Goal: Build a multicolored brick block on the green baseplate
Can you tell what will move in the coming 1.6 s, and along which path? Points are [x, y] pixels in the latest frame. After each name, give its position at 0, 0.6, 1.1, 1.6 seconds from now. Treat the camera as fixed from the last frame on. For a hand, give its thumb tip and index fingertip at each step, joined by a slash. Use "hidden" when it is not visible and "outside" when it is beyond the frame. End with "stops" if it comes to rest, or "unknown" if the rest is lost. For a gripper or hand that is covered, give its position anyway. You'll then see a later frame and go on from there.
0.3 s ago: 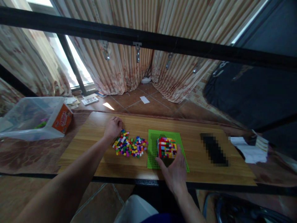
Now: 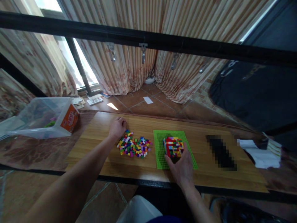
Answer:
right hand: [167, 154]/[185, 143] [155, 152]/[151, 147] [152, 151]/[148, 152] [153, 153]/[149, 153]

